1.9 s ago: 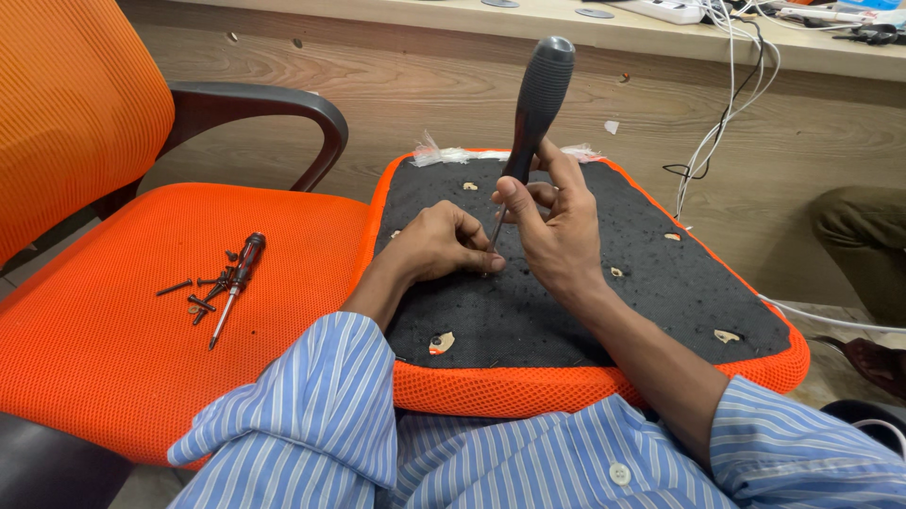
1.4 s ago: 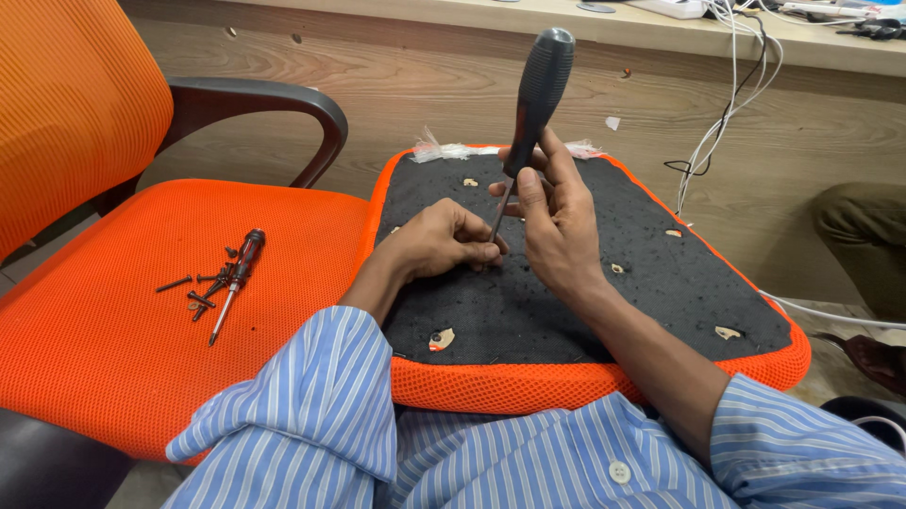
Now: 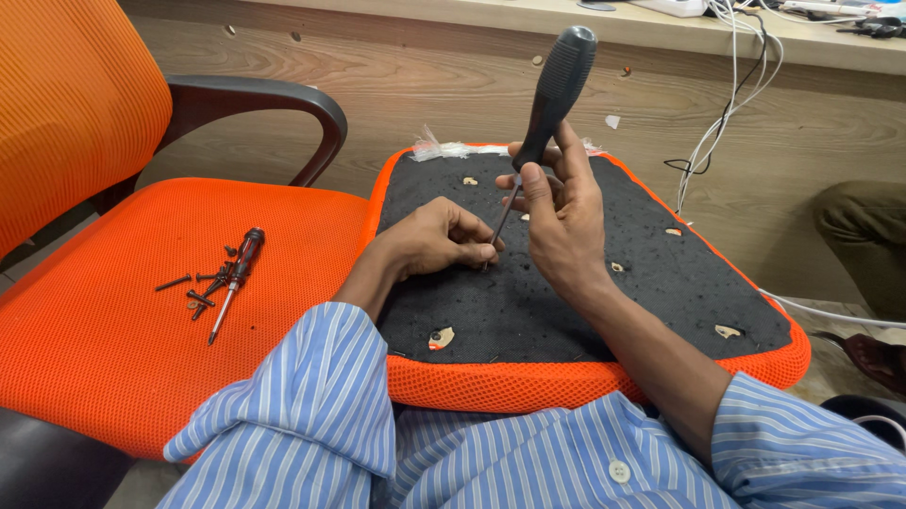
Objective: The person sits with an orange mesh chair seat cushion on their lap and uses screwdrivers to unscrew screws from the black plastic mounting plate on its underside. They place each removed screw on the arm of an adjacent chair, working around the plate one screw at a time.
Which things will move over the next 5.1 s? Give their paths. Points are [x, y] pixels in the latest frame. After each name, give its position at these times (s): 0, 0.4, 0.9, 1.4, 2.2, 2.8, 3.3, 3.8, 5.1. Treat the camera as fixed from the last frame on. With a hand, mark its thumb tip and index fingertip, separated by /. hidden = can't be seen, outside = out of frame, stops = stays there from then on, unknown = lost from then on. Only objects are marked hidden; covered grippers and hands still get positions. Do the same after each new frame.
black-handled screwdriver: [541, 131] [540, 133] [537, 133] [533, 136] [519, 131] [507, 133] [537, 151] [545, 143] [538, 131]
left hand: [496, 256]/[502, 246] [494, 263]/[497, 253] [495, 269]/[491, 257] [497, 264]/[492, 255] [499, 264]/[483, 259] [492, 260]/[494, 250] [493, 263]/[492, 255] [495, 260]/[493, 254] [497, 255]/[501, 248]
right hand: [526, 168]/[551, 111] [536, 165]/[546, 111] [520, 172]/[541, 117] [506, 178]/[536, 118] [512, 173]/[536, 121] [499, 179]/[515, 134] [488, 192]/[509, 154] [494, 184]/[524, 133] [526, 162]/[529, 119]

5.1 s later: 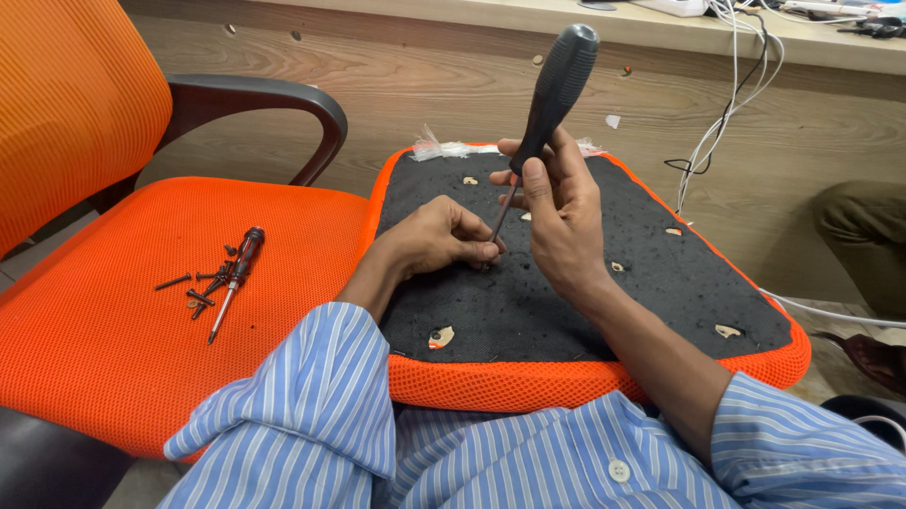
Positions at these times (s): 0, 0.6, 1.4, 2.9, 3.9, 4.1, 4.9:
black-handled screwdriver: [539, 130] [537, 132] [542, 131] [551, 136] [556, 139] [555, 141] [550, 135]
left hand: [497, 254]/[500, 247] [495, 257]/[494, 252] [494, 260]/[491, 254] [495, 265]/[492, 247] [502, 266]/[485, 258] [511, 262]/[483, 259] [500, 260]/[494, 247]

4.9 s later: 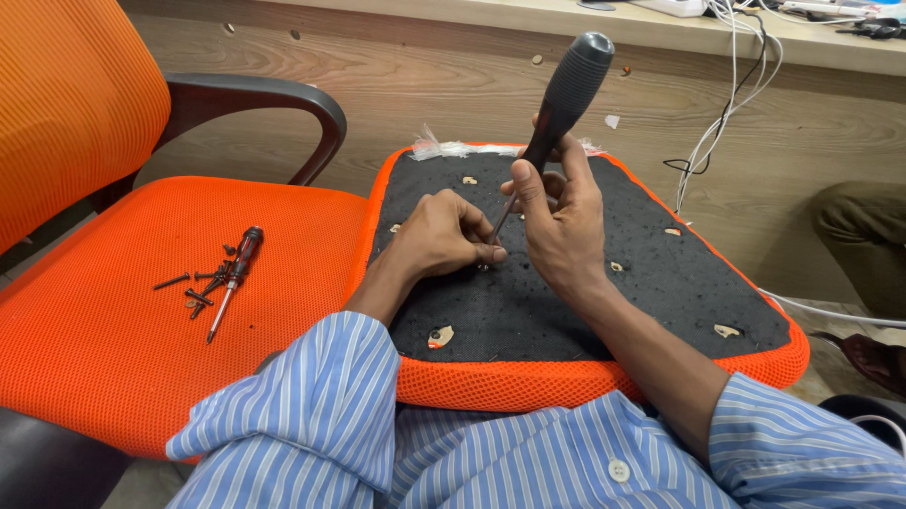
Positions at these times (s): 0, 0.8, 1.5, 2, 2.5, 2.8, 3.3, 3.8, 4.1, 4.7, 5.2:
black-handled screwdriver: [548, 133] [546, 134] [561, 137] [562, 147] [548, 177] [528, 189] [415, 191] [282, 250] [240, 280] [265, 283] [256, 286]
left hand: [499, 259]/[493, 245] [489, 264]/[498, 252] [489, 249]/[499, 238] [479, 231]/[492, 228] [432, 226]/[472, 215] [412, 211]/[445, 197] [328, 201]/[345, 197] [198, 268]/[215, 249] [188, 295]/[186, 274] [204, 326]/[202, 304] [240, 315]/[215, 312]
right hand: [515, 167]/[535, 121] [513, 169]/[530, 130] [526, 168]/[546, 125] [515, 171]/[535, 134] [501, 177]/[503, 172] [490, 178]/[484, 178] [419, 192]/[427, 178] [316, 251]/[327, 234] [271, 290]/[277, 272] [284, 198]/[292, 244] [308, 235]/[319, 250]

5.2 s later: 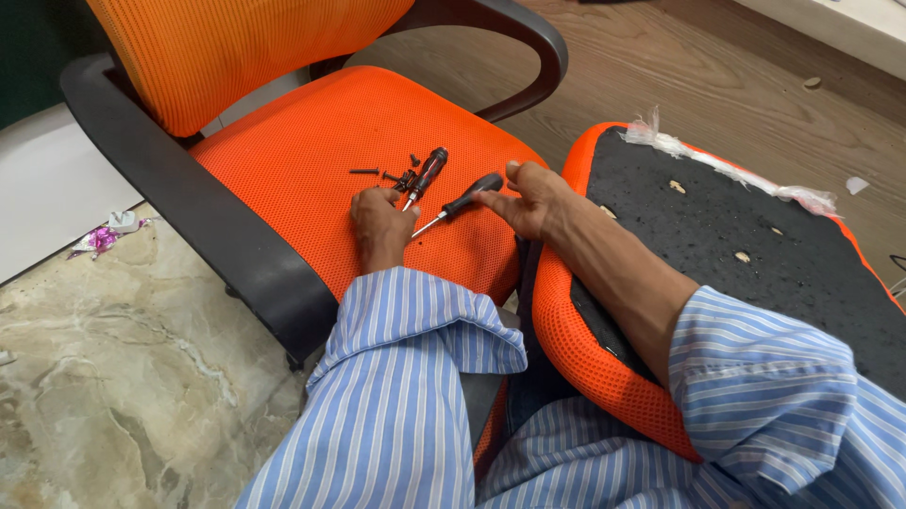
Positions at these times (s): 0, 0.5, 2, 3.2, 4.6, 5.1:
red and black screwdriver: [416, 192] [416, 192] [484, 96] outside [822, 188] [831, 203]
silver-headed screw: hidden hidden hidden [713, 190] [633, 177] [691, 252]
left hand: [416, 211]/[395, 197] [401, 211]/[395, 205] [454, 124]/[473, 125] [710, 201]/[751, 166] [626, 187]/[636, 181] [695, 262]/[693, 258]
right hand: [513, 165]/[507, 182] [499, 163]/[507, 178] [535, 129]/[517, 147] [872, 163]/[839, 180] [769, 200]/[812, 182] [786, 210]/[825, 198]

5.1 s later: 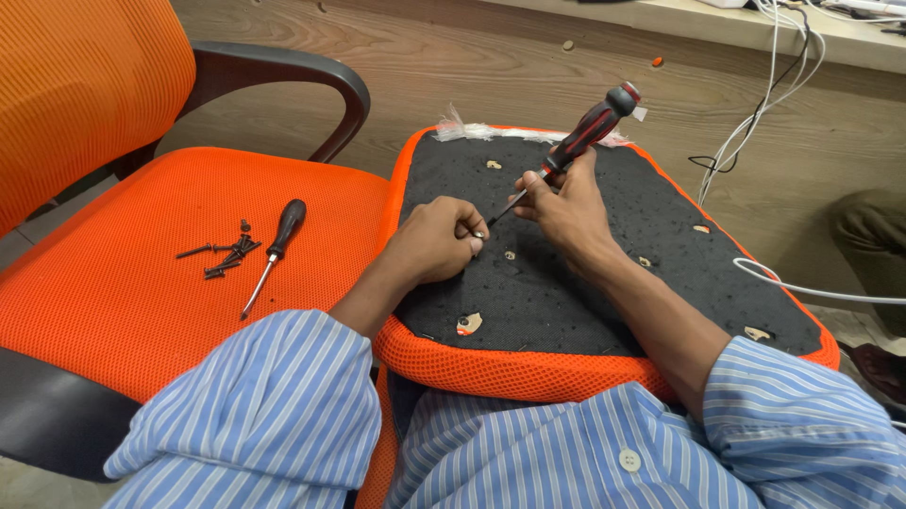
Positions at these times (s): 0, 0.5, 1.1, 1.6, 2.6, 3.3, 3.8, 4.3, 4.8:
red and black screwdriver: [562, 156] [596, 156] [593, 152] [586, 160] [558, 169] [572, 161] [573, 164] [575, 168] [542, 158]
silver-headed screw: [477, 236] [463, 216] [469, 244] [466, 278] [472, 286] hidden hidden hidden hidden
left hand: [482, 243]/[483, 240] [459, 230]/[468, 225] [468, 250]/[480, 239] [463, 287]/[466, 281] [465, 288]/[469, 288] [486, 299]/[483, 289] [485, 296]/[483, 287] [478, 300]/[478, 293] [479, 297]/[478, 284]
right hand: [529, 175]/[553, 154] [553, 179]/[582, 152] [556, 173]/[588, 142] [548, 183]/[579, 144] [524, 204]/[549, 148] [539, 189]/[565, 125] [529, 204]/[565, 128] [524, 217]/[558, 144] [495, 218]/[520, 141]

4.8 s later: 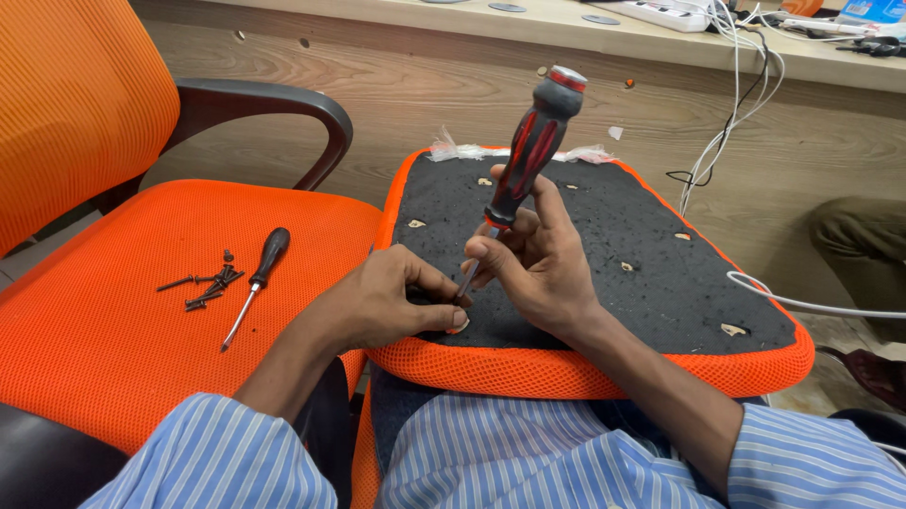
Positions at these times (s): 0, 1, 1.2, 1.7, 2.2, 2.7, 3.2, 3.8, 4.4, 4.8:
red and black screwdriver: [517, 187] [508, 172] [499, 170] [504, 176] [484, 173] [505, 175] [501, 173] [501, 173] [483, 171] [493, 173]
left hand: [463, 323]/[463, 309] [464, 310]/[462, 311] stops
right hand: [474, 246]/[496, 170] [522, 188]/[474, 150] [514, 178]/[465, 150] [514, 190]/[470, 164] [472, 224]/[483, 204] [520, 202]/[469, 170] [494, 218]/[469, 180] [484, 220]/[492, 204] [487, 218]/[463, 191] [490, 220]/[463, 190]

